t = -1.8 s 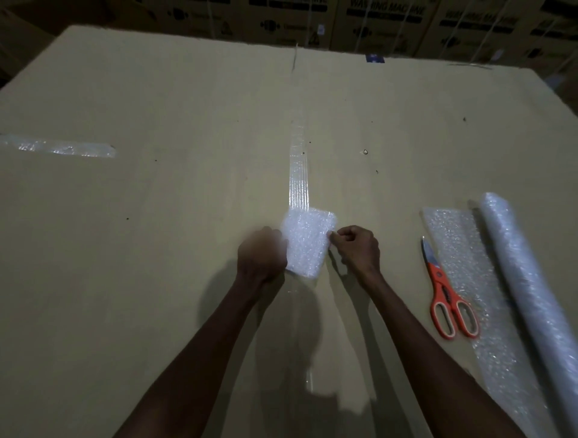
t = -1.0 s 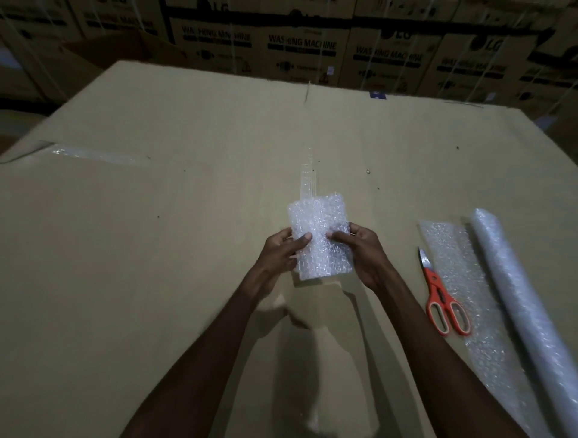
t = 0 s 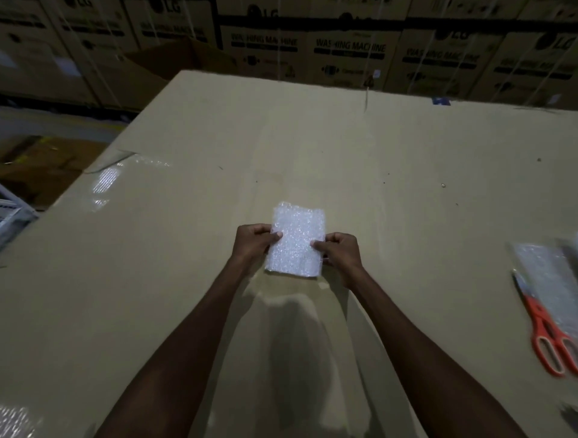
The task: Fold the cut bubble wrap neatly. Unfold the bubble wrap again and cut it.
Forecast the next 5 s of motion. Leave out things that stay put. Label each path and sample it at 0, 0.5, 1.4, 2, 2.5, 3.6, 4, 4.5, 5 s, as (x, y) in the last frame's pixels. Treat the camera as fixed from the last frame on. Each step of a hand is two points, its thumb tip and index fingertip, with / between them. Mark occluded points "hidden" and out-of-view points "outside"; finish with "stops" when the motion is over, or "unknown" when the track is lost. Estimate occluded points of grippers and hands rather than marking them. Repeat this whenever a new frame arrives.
folded bubble wrap pad: (296, 239) (285, 240) (279, 240) stops
orange-handled scissors: (542, 323) (542, 323) (542, 323) (542, 323) (542, 323) (542, 323) (542, 323) (542, 323) (437, 283)
left hand: (281, 237)/(276, 234) (268, 233)/(262, 218) (320, 252)/(316, 232) (566, 359)/(541, 327) outside/(562, 325) (540, 365)/(500, 307) (524, 362)/(494, 301) (516, 347)/(479, 296) (422, 318)/(391, 282)
right hand: (312, 246)/(320, 248) (296, 242)/(310, 232) (337, 264)/(352, 241) outside outside outside outside outside (449, 311)/(450, 314)

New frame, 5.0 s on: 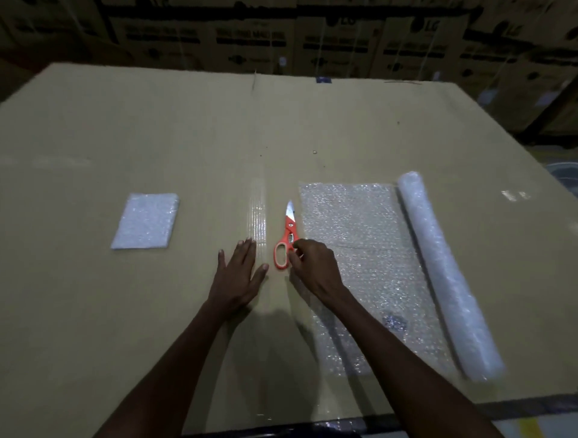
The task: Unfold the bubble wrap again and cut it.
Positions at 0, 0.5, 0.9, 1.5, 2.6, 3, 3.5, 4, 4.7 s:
orange-handled scissors: (290, 234) (289, 240) (348, 259) (433, 420) (430, 437) (422, 429) (419, 430) (419, 426) (410, 402)
left hand: (266, 264)/(253, 240) (261, 272)/(253, 248) (280, 283)/(269, 259) (368, 341)/(346, 302) (368, 330)/(348, 294) (368, 330)/(348, 293) (366, 331)/(348, 294) (365, 333)/(346, 297) (364, 338)/(343, 299)
right hand: (292, 254)/(296, 257) (280, 247)/(292, 255) (332, 269)/(331, 270) (434, 426)/(411, 433) outside outside outside (402, 433)/outside (395, 407)/(399, 429)

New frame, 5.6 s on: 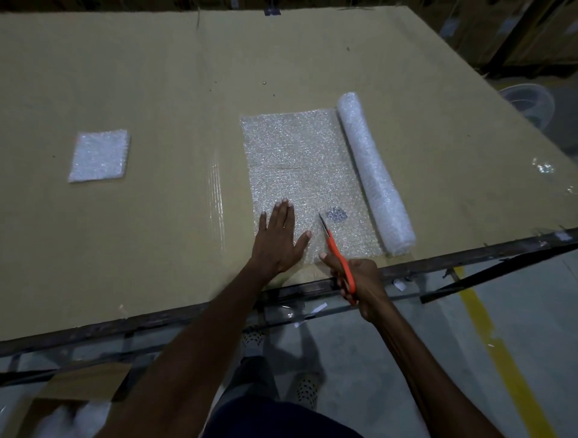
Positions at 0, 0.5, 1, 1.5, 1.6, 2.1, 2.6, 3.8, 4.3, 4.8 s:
orange-handled scissors: (336, 251) (334, 246) (331, 241) (329, 233) (329, 232) (326, 222) (323, 209) (315, 192) (313, 188) (312, 181)
left hand: (307, 233)/(288, 205) (297, 210)/(278, 188) (295, 211)/(277, 189) (295, 212)/(277, 189) (295, 211)/(277, 188) (294, 212)/(276, 189) (285, 189)/(269, 169) (289, 182)/(274, 160) stops
right hand: (321, 255)/(331, 272) (317, 249)/(333, 269) (316, 243)/(329, 263) (312, 232)/(325, 252) (313, 234)/(328, 254) (309, 223)/(320, 244) (310, 214)/(319, 228) (301, 197)/(315, 215) (300, 192)/(313, 210) (300, 185)/(311, 202)

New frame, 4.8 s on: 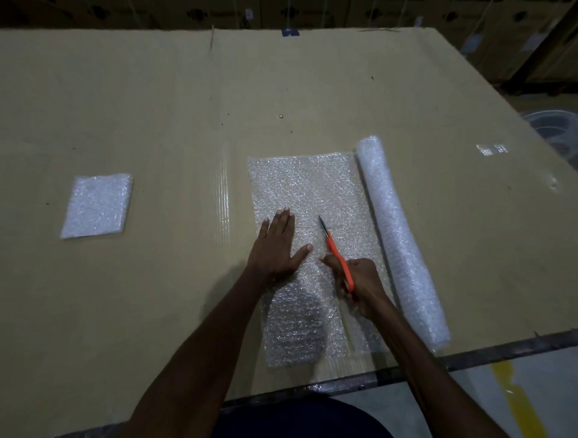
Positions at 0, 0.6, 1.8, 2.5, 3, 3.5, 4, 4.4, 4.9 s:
orange-handled scissors: (336, 253) (333, 242) (326, 227) (322, 218) (322, 215) (320, 207) (318, 202) (317, 198) (316, 190)
left hand: (309, 245)/(290, 214) (304, 234)/(289, 205) (301, 220)/(288, 194) (301, 221)/(288, 195) (296, 197)/(286, 177) stops
right hand: (321, 256)/(334, 279) (320, 248)/(332, 267) (313, 231)/(325, 251) (306, 218)/(325, 241) (307, 220)/(320, 238) (306, 210)/(318, 231) (304, 205)/(318, 223) (303, 198)/(315, 218) (301, 190)/(312, 211)

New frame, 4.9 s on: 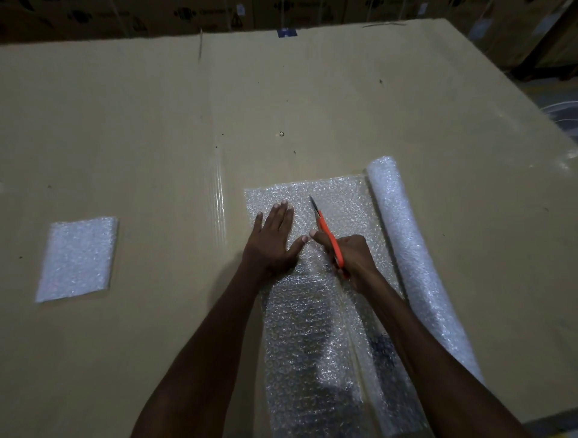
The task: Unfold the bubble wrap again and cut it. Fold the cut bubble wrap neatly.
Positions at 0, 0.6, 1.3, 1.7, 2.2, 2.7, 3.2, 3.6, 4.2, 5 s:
orange-handled scissors: (328, 232) (325, 225) (323, 218) (322, 217) (320, 210) (318, 209) (323, 230) (330, 249) (334, 253) (334, 253)
cut bubble wrap strip: hidden hidden hidden hidden hidden hidden (290, 316) (280, 333) (273, 361) (226, 328)
left hand: (303, 236)/(288, 207) (302, 236)/(289, 208) (303, 236)/(288, 208) (302, 237)/(288, 208) (302, 237)/(289, 208) (302, 237)/(288, 209) (289, 256)/(275, 225) (278, 262)/(260, 226) (265, 350)/(256, 322) (217, 346)/(206, 301)
right hand: (310, 233)/(325, 256) (307, 227)/(323, 249) (306, 219)/(318, 239) (305, 219)/(318, 237) (303, 213)/(316, 232) (303, 213)/(316, 230) (320, 238)/(331, 238) (331, 262)/(341, 259) (284, 338)/(287, 319) (222, 325)/(240, 282)

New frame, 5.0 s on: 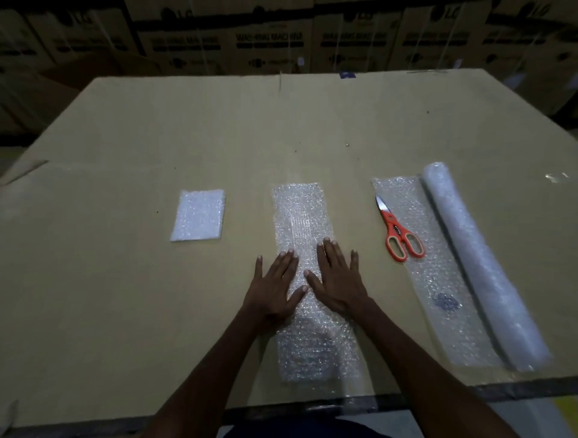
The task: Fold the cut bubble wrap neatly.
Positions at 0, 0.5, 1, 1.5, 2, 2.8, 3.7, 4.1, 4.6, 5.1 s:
cut bubble wrap strip: (310, 275) (300, 260) (302, 266) (304, 274) (298, 249) (298, 217) (295, 211) (295, 212) (296, 208) (295, 207)
left hand: (304, 286)/(294, 254) (291, 270)/(282, 238) (293, 313)/(291, 293) (291, 358)/(293, 339) (289, 275)/(287, 270) (272, 193)/(272, 190) (287, 208)/(284, 200) (289, 217)/(282, 203) (287, 226)/(283, 217) (290, 243)/(292, 239)
right hand: (308, 271)/(321, 243) (296, 256)/(310, 229) (313, 338)/(315, 329) (323, 342)/(322, 335) (316, 273)/(315, 270) (317, 191)/(316, 191) (299, 205)/(300, 201) (298, 218)/(304, 200) (315, 224)/(315, 220) (311, 238)/(315, 241)

